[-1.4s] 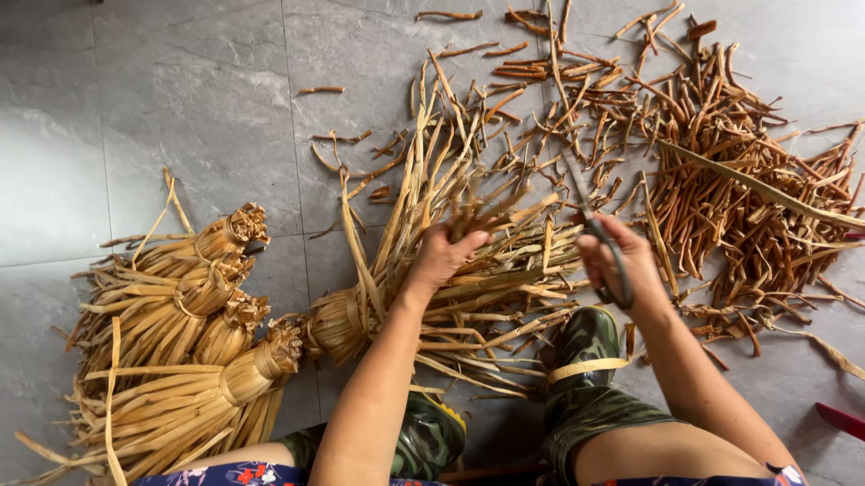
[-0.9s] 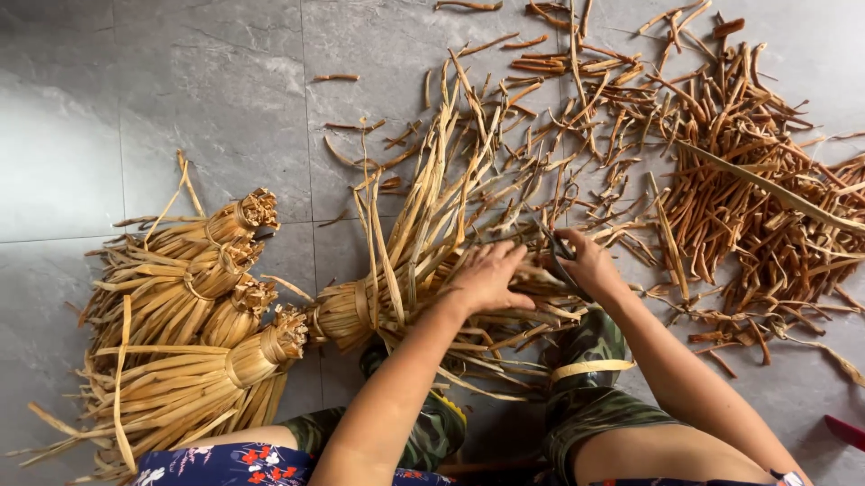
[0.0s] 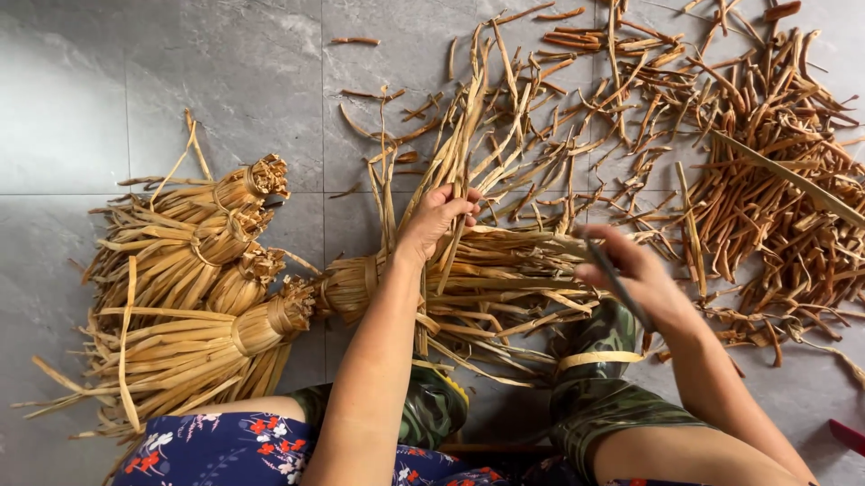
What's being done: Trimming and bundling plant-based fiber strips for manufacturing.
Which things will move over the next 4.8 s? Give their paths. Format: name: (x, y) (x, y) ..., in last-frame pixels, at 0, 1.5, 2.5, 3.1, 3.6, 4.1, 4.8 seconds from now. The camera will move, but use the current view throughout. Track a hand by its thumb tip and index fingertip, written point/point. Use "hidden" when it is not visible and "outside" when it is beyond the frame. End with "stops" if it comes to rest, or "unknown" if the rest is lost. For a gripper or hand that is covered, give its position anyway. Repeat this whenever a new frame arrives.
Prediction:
black metal scissors: (608, 274) (651, 198) (547, 259) (636, 248) (580, 238) (624, 210) (654, 202)
tied bundle of dried fiber strips: (446, 267) (452, 265) (444, 279) (442, 299) (445, 312) stops
left hand: (474, 205)/(478, 200) (519, 216)/(533, 222) (483, 187)/(461, 159) (468, 181)/(482, 160) (483, 208)/(486, 190) (496, 185)/(507, 169) (549, 223)/(551, 184)
right hand: (575, 271)/(580, 233) (630, 199)/(632, 178) (561, 286)/(558, 251) (628, 273)/(633, 233) (555, 260)/(558, 204) (609, 238)/(604, 182) (632, 240)/(631, 168)

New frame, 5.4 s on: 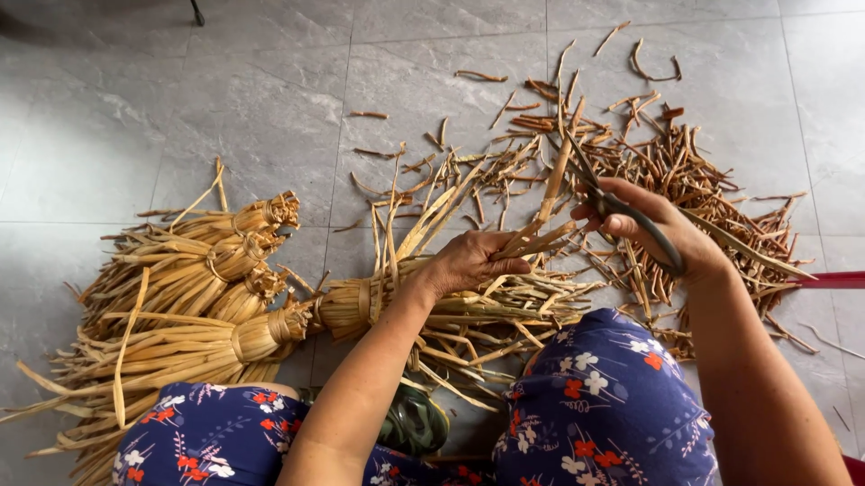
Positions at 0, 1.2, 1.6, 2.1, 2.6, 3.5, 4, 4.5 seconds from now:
black metal scissors: (608, 203) (507, 329) (511, 329) (553, 288) (526, 258) (498, 272) (508, 257) (503, 261)
tied bundle of dried fiber strips: (439, 300) (413, 318) (413, 308) stops
left hand: (527, 269)/(518, 263) (423, 267)/(390, 258) (439, 245)/(441, 246) (438, 223)/(444, 225) (445, 229)/(450, 231) (447, 236)/(452, 225) (449, 241)/(453, 231) (439, 227)/(451, 227)
right hand: (610, 224)/(590, 184) (501, 335)/(500, 311) (506, 345)/(503, 313) (538, 299)/(540, 271) (508, 264)/(509, 244) (486, 288)/(494, 256) (494, 261)/(501, 246) (491, 267)/(489, 253)

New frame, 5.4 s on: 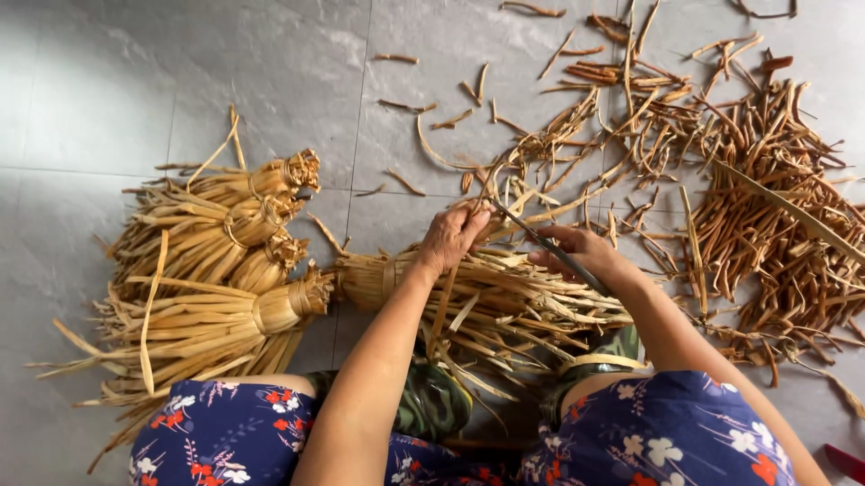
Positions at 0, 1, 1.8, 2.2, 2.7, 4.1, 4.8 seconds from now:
black metal scissors: (551, 247) (600, 211) (583, 247) (581, 218) (602, 266) (656, 228) (738, 249)
tied bundle of dried fiber strips: (462, 286) (461, 280) (473, 284) (471, 284) (470, 284) (472, 273) (475, 167)
left hand: (486, 212)/(489, 202) (498, 219)/(493, 195) (502, 196)/(503, 182) (507, 206)/(509, 194) (486, 184)/(495, 177) (515, 245)/(497, 185) (486, 220)/(468, 171)
right hand: (532, 254)/(539, 230) (573, 219)/(572, 197) (570, 261)/(573, 229) (562, 231)/(566, 196) (602, 268)/(585, 248) (639, 218)/(634, 219) (727, 241)/(724, 239)

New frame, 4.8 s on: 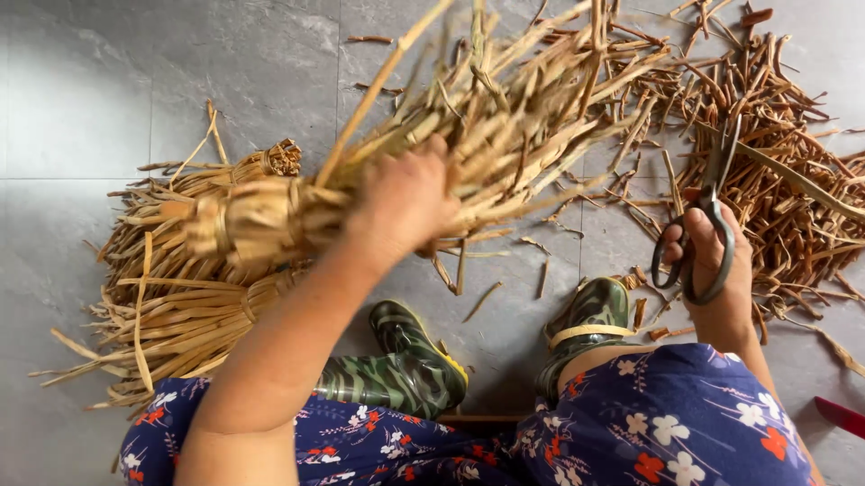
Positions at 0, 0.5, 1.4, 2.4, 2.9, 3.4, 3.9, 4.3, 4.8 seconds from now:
black metal scissors: (705, 216) (624, 237) (586, 238) (567, 237) (572, 220) (602, 224) (624, 224) (638, 234) (651, 225)
tied bundle of dried fiber strips: (426, 155) (418, 220) (418, 220) (418, 220) (418, 220) (418, 220) (418, 220) (422, 213) outside
left hand: (454, 208)/(432, 159) (472, 258)/(478, 215) (528, 228)/(531, 226) (487, 187)/(480, 190) (510, 199)/(500, 195) (504, 194)/(505, 186) (406, 256)/(378, 173) (343, 272)/(347, 230) outside
right hand: (693, 210)/(692, 207) (611, 237)/(610, 221) (570, 250)/(572, 226) (548, 243)/(556, 219) (556, 227)/(557, 216) (585, 223)/(589, 204) (616, 224)/(608, 219) (624, 238)/(616, 238) (643, 251)/(640, 228)

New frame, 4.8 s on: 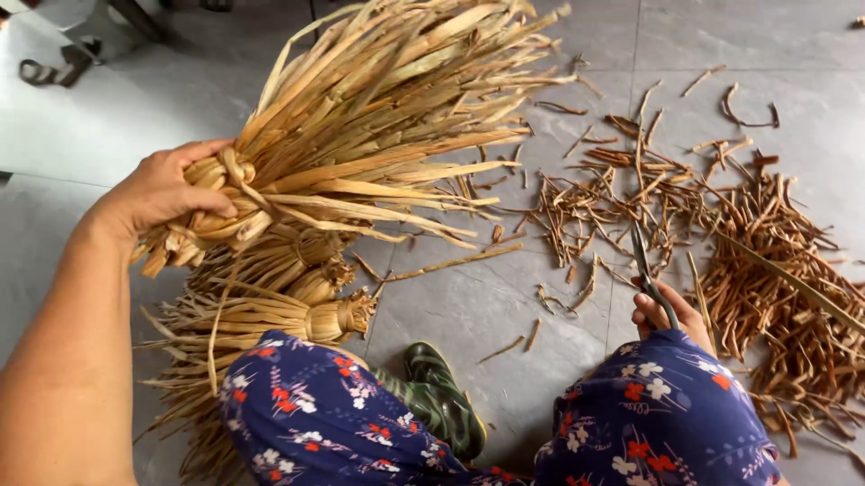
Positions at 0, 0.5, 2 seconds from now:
black metal scissors: (647, 281) (639, 246) (584, 246)
tied bundle of dried fiber strips: (345, 135) (286, 183) (309, 218)
left hand: (229, 211)/(233, 149) (142, 306)/(159, 239) (199, 355)/(221, 290)
right hand: (641, 297)/(640, 285) (631, 273)/(621, 232) (571, 282)/(550, 229)

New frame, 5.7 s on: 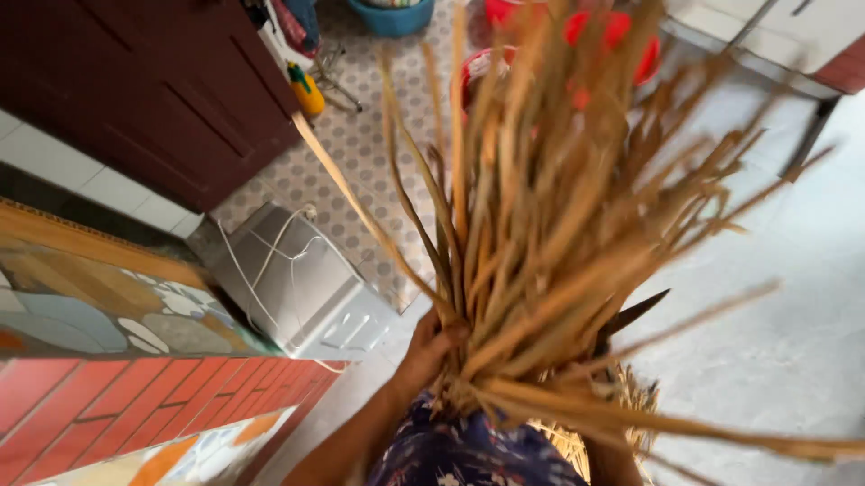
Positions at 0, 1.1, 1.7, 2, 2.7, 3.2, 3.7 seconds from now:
black metal scissors: (624, 321) (648, 466) (644, 396) (638, 365) (617, 381) (603, 391) (661, 393)
tied bundle of dried fiber strips: (541, 257) (672, 296) (667, 276) (656, 269) (657, 287) (658, 298) (693, 318)
white and green printed plastic sack: hidden (602, 96) (602, 96) (602, 96) (602, 96) (543, 181) (633, 200)
left hand: (460, 334)/(466, 314) (354, 454)/(352, 454) (462, 288)/(462, 279) (590, 281)/(602, 275) (463, 258)/(448, 254) (509, 236)/(504, 230) (635, 278)/(632, 245)
right hand: outside/(598, 453) (622, 431)/(617, 430) (648, 352)/(638, 332) (644, 329)/(630, 310) unknown

